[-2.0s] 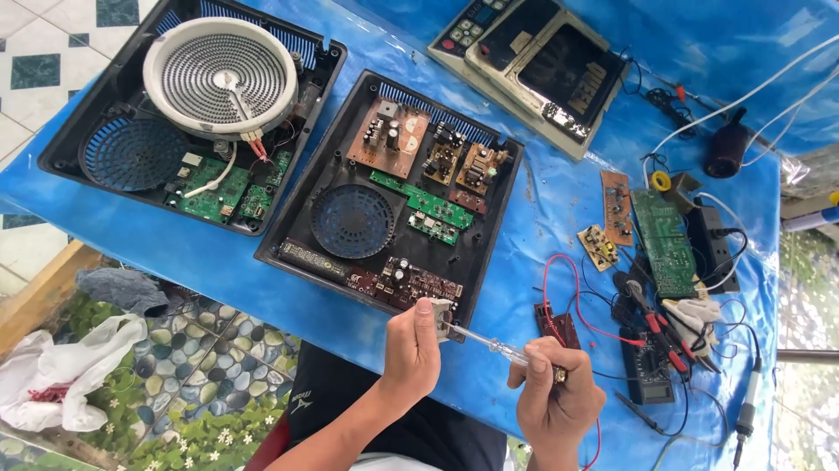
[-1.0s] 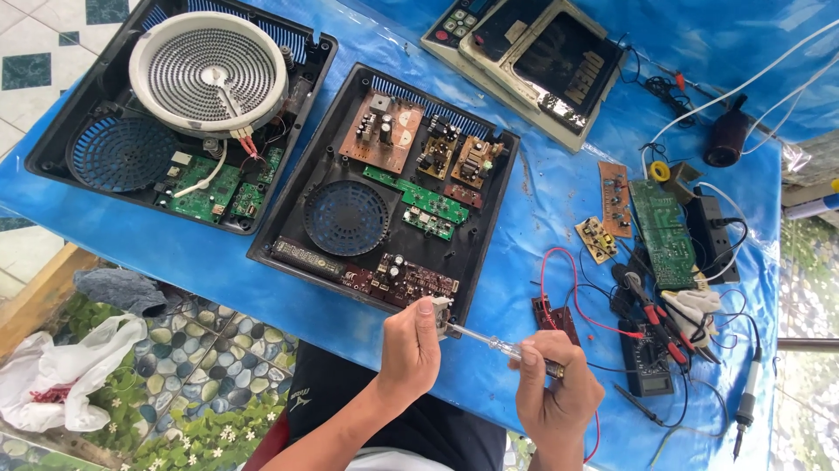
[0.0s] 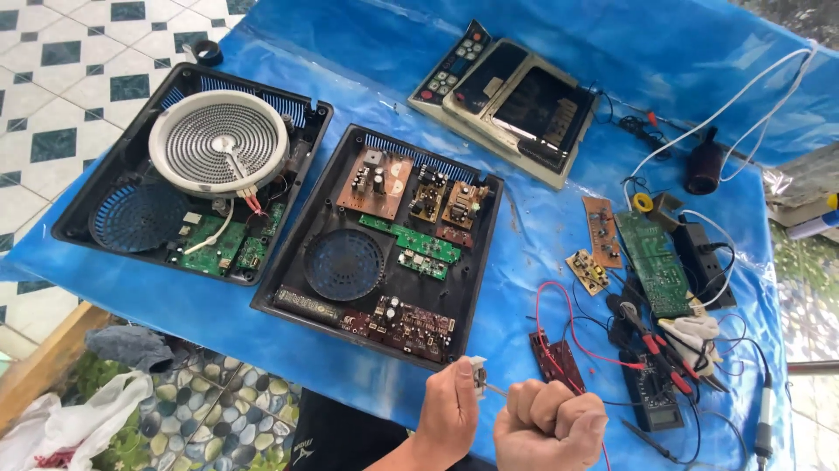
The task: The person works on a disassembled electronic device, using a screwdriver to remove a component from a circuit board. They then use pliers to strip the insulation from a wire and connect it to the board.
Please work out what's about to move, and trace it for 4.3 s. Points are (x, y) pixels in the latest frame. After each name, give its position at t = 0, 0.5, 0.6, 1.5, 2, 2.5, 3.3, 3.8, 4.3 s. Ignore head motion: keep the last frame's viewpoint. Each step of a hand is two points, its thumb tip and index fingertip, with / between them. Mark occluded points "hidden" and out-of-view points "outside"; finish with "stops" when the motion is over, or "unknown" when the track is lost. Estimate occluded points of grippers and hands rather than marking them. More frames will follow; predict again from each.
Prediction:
clear-handled tester screwdriver: (503, 394) (530, 392) (527, 387) (515, 382) (529, 399) (533, 405) (548, 385) (535, 375) (535, 377)
small metal heatsink with component: (477, 375) (492, 377) (493, 378) (495, 378) (496, 406) (511, 381) (515, 378) stops
left hand: (464, 366)/(481, 386) (479, 370)/(493, 394) (480, 366)/(496, 395) (467, 377)/(477, 330) (474, 407)/(487, 369) (470, 411)/(467, 378) (530, 416)/(500, 346) (529, 397)/(507, 345) (526, 394)/(508, 345)
right hand: (598, 413)/(568, 432) (642, 412)/(602, 428) (630, 405)/(593, 422) (578, 380)/(550, 401) (501, 390)/(507, 387) (507, 394)/(511, 389) (611, 376)/(582, 403) (599, 363)/(575, 389) (601, 367)/(576, 391)

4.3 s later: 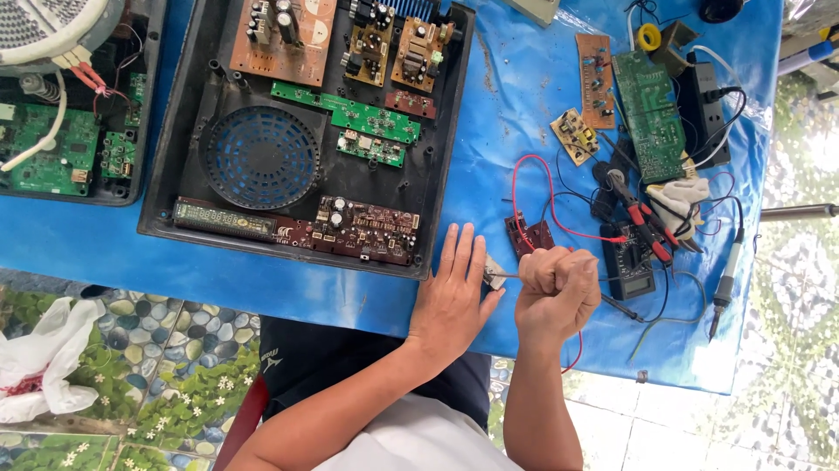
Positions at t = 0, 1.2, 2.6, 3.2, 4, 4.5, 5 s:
clear-handled tester screwdriver: (515, 276) (519, 274) (505, 268) (507, 259) (527, 272) (538, 269) (541, 266)
right hand: (593, 260)/(562, 288) (603, 265)/(572, 291) (575, 252)/(554, 290) (561, 226)/(540, 257) (519, 283)/(515, 274) (521, 270)/(530, 264) (524, 264)/(542, 262)

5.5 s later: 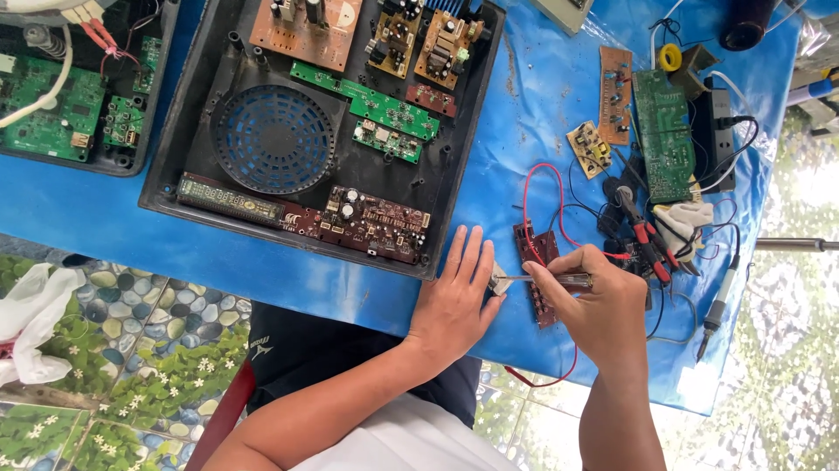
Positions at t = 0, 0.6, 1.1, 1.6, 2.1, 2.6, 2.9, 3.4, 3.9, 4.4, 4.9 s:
clear-handled tester screwdriver: (548, 279) (543, 276) (527, 277) (528, 277) (528, 277) (537, 279) (534, 278) (535, 275) (534, 274) (537, 276) (539, 279)
right hand: (531, 272)/(552, 268) (529, 282)/(538, 277) (531, 288)/(533, 285) (534, 286)/(538, 280) (536, 282)/(543, 288) (543, 288)/(538, 283) (546, 288)/(540, 286) (538, 287)/(535, 274) (544, 278)/(546, 276) (544, 284)/(546, 282) (520, 286)/(537, 279)

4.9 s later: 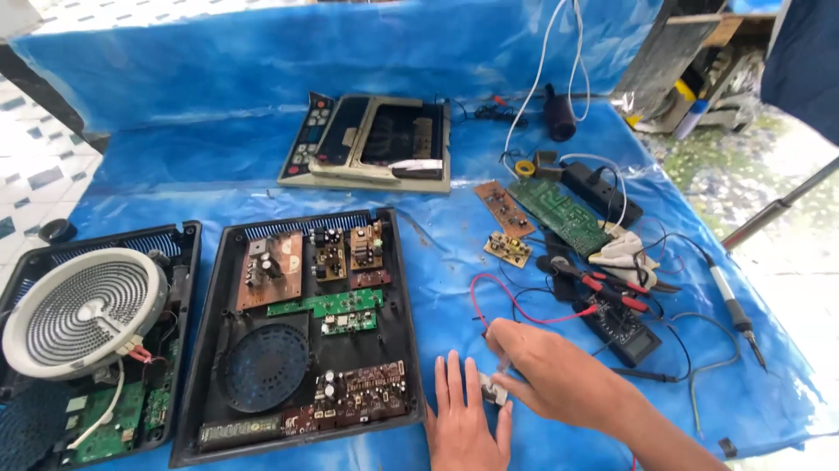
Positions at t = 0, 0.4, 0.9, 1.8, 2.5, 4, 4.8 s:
right hand: (492, 380)/(500, 366) (495, 359)/(508, 343) (492, 359)/(508, 359) (489, 362)/(504, 351) (500, 363)/(510, 363) (508, 361)/(504, 355) (494, 369)/(506, 352)

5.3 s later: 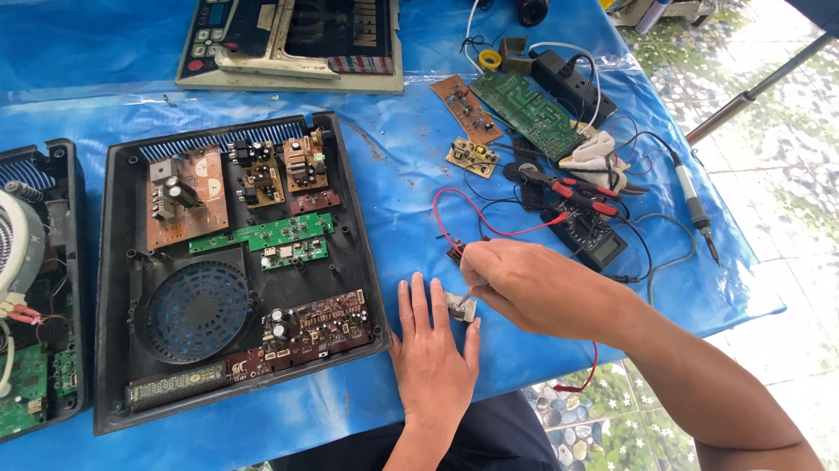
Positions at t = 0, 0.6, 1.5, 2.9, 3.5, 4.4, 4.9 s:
left hand: (476, 320)/(434, 280) (475, 320)/(435, 281) (476, 320)/(434, 281) (473, 326)/(453, 298) stops
right hand: (471, 289)/(481, 290) (468, 287)/(482, 279) (468, 288)/(481, 271) (472, 291)/(484, 270) (471, 292)/(476, 290) (470, 289)/(482, 291) (466, 297)/(472, 278)

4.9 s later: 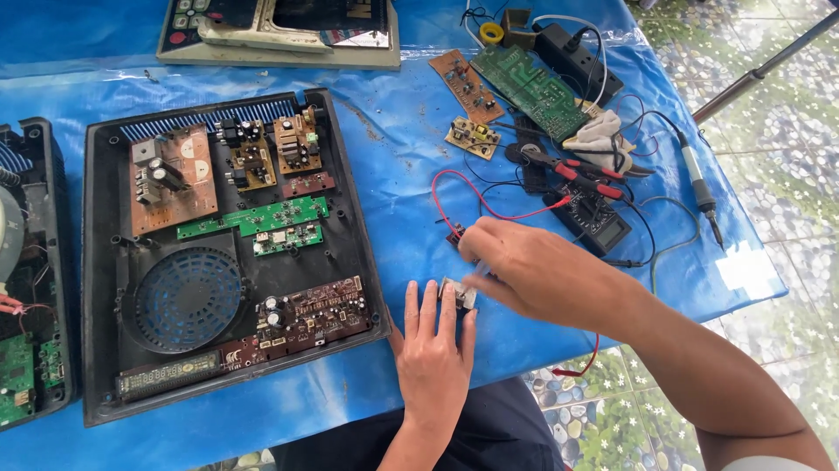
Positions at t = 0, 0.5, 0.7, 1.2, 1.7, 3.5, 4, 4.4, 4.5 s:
clear-handled tester screwdriver: (480, 271) (476, 260) (551, 282) (473, 286) (475, 281) (226, 62) (173, 57) (324, 138) (383, 176)
small metal heatsink with component: (460, 294) (460, 294) (456, 294) (451, 290) (457, 292) hidden hidden (432, 297) (432, 297)
right hand: (467, 284)/(473, 265) (481, 265)/(469, 259) (462, 299)/(471, 292) (456, 295)/(463, 293) (457, 295)/(461, 292) (211, 78)/(213, 77) (168, 70)/(161, 67) (301, 160)/(292, 155) (357, 203)/(344, 198)

